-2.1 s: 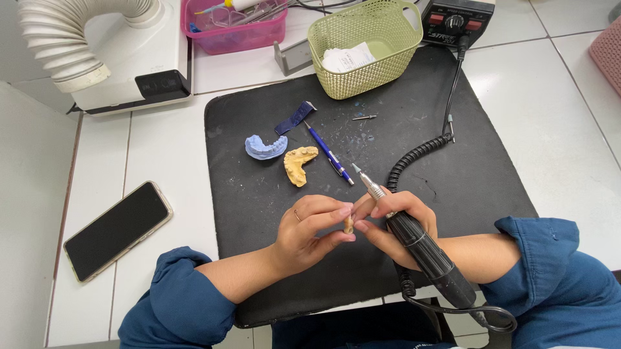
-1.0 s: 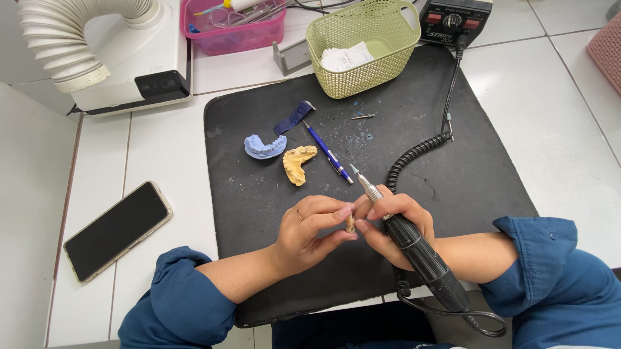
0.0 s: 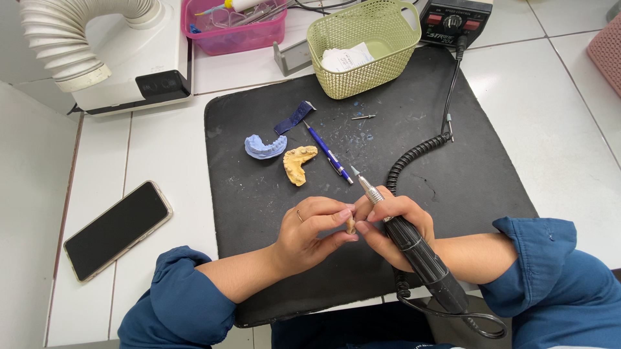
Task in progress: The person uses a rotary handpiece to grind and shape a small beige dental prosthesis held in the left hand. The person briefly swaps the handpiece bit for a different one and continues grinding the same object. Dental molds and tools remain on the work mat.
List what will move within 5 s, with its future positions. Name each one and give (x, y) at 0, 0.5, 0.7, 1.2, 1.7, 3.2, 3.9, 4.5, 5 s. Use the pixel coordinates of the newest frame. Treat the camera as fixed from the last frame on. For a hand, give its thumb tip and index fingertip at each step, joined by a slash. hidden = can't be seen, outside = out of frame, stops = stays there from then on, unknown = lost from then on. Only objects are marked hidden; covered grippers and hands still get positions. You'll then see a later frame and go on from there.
black rotary handpiece: (419, 252) (418, 253) (417, 254) (421, 250) (447, 239) (451, 232) (444, 225) (424, 212) (372, 220)
small beige dental prosthesis: (350, 224) (350, 225) (349, 226) (347, 227) (338, 216) (338, 191) (341, 202) (333, 189) (330, 193)
bur with pointed blue tip: (355, 172) (354, 173) (354, 173) (358, 176) (358, 190) (359, 190) (349, 199) (359, 152) (364, 146)
left hand: (356, 242)/(349, 217) (356, 242)/(349, 217) (356, 243)/(348, 218) (355, 241)/(344, 218) (346, 225)/(333, 208) (334, 207)/(336, 182) (340, 210)/(340, 194) (334, 196)/(333, 185) (380, 256)/(381, 240)
right hand: (361, 228)/(372, 216) (360, 228)/(371, 218) (360, 231)/(371, 218) (371, 224)/(375, 214) (388, 226)/(385, 201) (391, 206)/(394, 193) (382, 209)/(380, 199) (368, 174)/(377, 161) (361, 176)/(365, 172)

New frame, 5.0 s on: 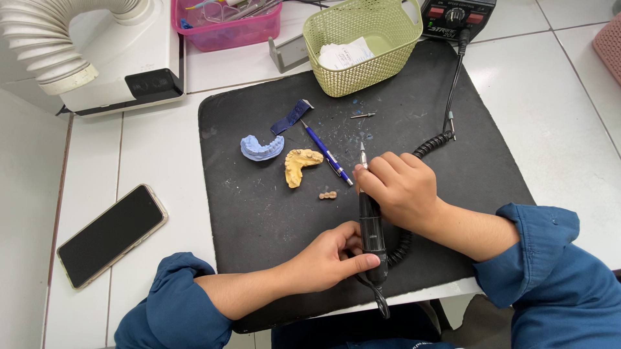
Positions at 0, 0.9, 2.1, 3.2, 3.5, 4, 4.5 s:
black rotary handpiece: (371, 223) (360, 231) (350, 217) (359, 222) stops
bur with pointed blue tip: (362, 146) (391, 147) (361, 133) (422, 108) (396, 118) stops
bur with cylindrical blue tip: (452, 124) (452, 124) (452, 124) (452, 124) (452, 124) (452, 124) (446, 110)
left hand: (379, 259)/(379, 242) (364, 240)/(373, 254) (365, 223)/(367, 227) (368, 232)/(363, 242) (368, 232)/(358, 230) (367, 244)/(351, 212) (367, 241)/(350, 212)
right hand: (359, 178)/(363, 175) (373, 214)/(315, 197) (365, 185)/(327, 195) (420, 88)/(406, 99) (413, 105)/(421, 105) (448, 111)/(445, 100) (452, 117)/(437, 85)

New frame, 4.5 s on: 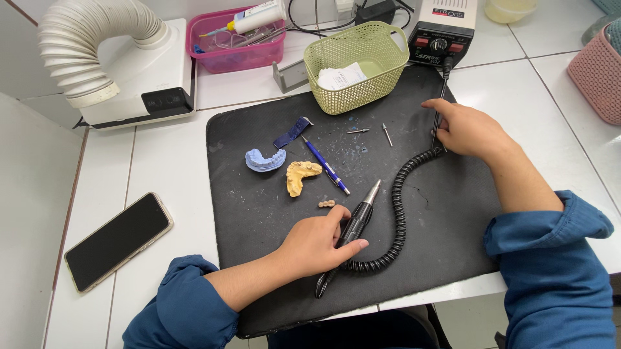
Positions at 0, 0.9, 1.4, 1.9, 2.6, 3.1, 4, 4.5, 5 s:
black rotary handpiece: (354, 227) (366, 229) (365, 226) (363, 226) (362, 225) (357, 213) (358, 202) stops
bur with cylindrical blue tip: (436, 126) (413, 137) (436, 147) (431, 146) (426, 147) (396, 143) (417, 128) (415, 129) (412, 130)
left hand: (363, 247)/(347, 220) (361, 248)/(359, 219) (358, 247)/(357, 216) (357, 246)/(355, 214) (357, 244)/(355, 212) (352, 237)/(345, 205) (265, 231)/(251, 206) (269, 240)/(261, 214) (265, 243)/(257, 219)
right hand: (443, 133)/(427, 104) (420, 130)/(419, 117) (435, 142)/(434, 130) (434, 146)/(434, 134) (421, 155)/(423, 145) (359, 222)/(340, 191) (362, 190)/(346, 193) stops

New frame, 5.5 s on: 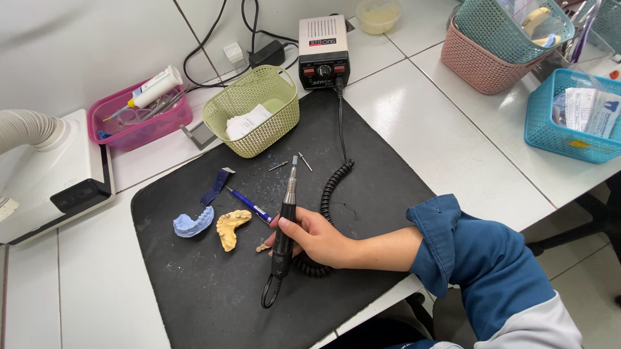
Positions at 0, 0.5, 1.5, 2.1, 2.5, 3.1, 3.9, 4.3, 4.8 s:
black rotary handpiece: (284, 234) (284, 231) (283, 251) (268, 247) (272, 264) (292, 273) (281, 304) (272, 286) (328, 222)
bur with cylindrical blue tip: (294, 162) (293, 160) (270, 187) (256, 195) (253, 197) (287, 202) (276, 230) (263, 202) (259, 195)
left hand: (227, 287)/(216, 266) (226, 294)/(216, 275) outside/(228, 338) (278, 275)/(250, 233) (281, 280)/(290, 249) (305, 294)/(313, 285) (290, 324)/(280, 342) (278, 283)/(293, 303) (261, 258)/(252, 234)
right hand: (283, 220)/(274, 227) (283, 218)/(274, 225) (281, 259)/(268, 249) (262, 257)/(256, 244) (276, 229)/(259, 221) (263, 265)/(254, 284) (280, 216)/(260, 238) (270, 234)/(254, 225) (278, 215)/(272, 202)

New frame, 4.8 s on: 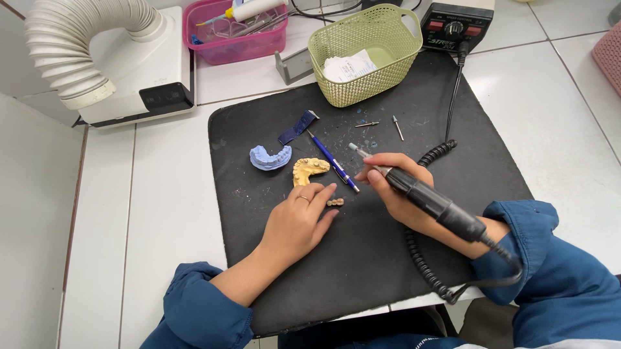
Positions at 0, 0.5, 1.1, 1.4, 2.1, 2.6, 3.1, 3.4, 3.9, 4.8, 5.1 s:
black rotary handpiece: (427, 198) (435, 191) (438, 223) (433, 220) (433, 219) (435, 220) (434, 217) (433, 217) (433, 222) stops
bur with cylindrical blue tip: (354, 147) (346, 164) (343, 201) (342, 206) (342, 210) (343, 211) (343, 208) (343, 211) (342, 215) (342, 218) (342, 210)
left hand: (334, 213)/(332, 186) (335, 204)/(334, 195) (339, 214)/(337, 204) stops
right hand: (369, 175)/(366, 159) (379, 179)/(371, 166) (380, 214)/(376, 200) (379, 216)/(375, 203) (380, 216)/(374, 205) (380, 217)/(375, 207) (380, 216)/(375, 205) (381, 217)/(375, 206) (379, 218)/(374, 207) stops

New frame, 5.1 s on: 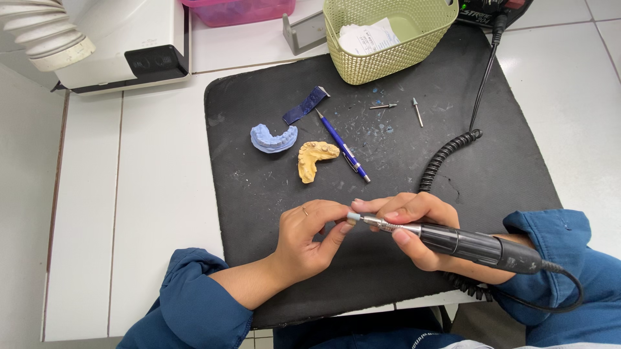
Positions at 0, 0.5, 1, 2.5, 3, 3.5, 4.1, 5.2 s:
black rotary handpiece: (461, 243) (461, 243) (462, 248) (448, 267) (446, 271) (447, 271) (445, 273) (439, 257)
small beige dental prosthesis: (351, 221) (351, 223) (351, 220) (346, 219) (347, 223) (346, 221) (345, 222) (344, 209)
bur with cylindrical blue tip: (355, 216) (355, 221) (354, 225) (353, 213) (351, 217) (353, 217) (351, 219) (348, 205)
left hand: (352, 223)/(348, 215) (353, 224)/(348, 215) (352, 224)/(348, 215) (356, 228)/(339, 223) (360, 235)/(341, 230) (359, 232)/(340, 229) (358, 232)/(341, 229) (351, 219)/(338, 214)
right hand: (397, 235)/(391, 221) (397, 232)/(392, 218) (396, 236)/(391, 222) (387, 244)/(386, 224) (385, 250)/(385, 231) (385, 250)/(384, 231) (383, 251)/(383, 233) (378, 234)/(378, 216)

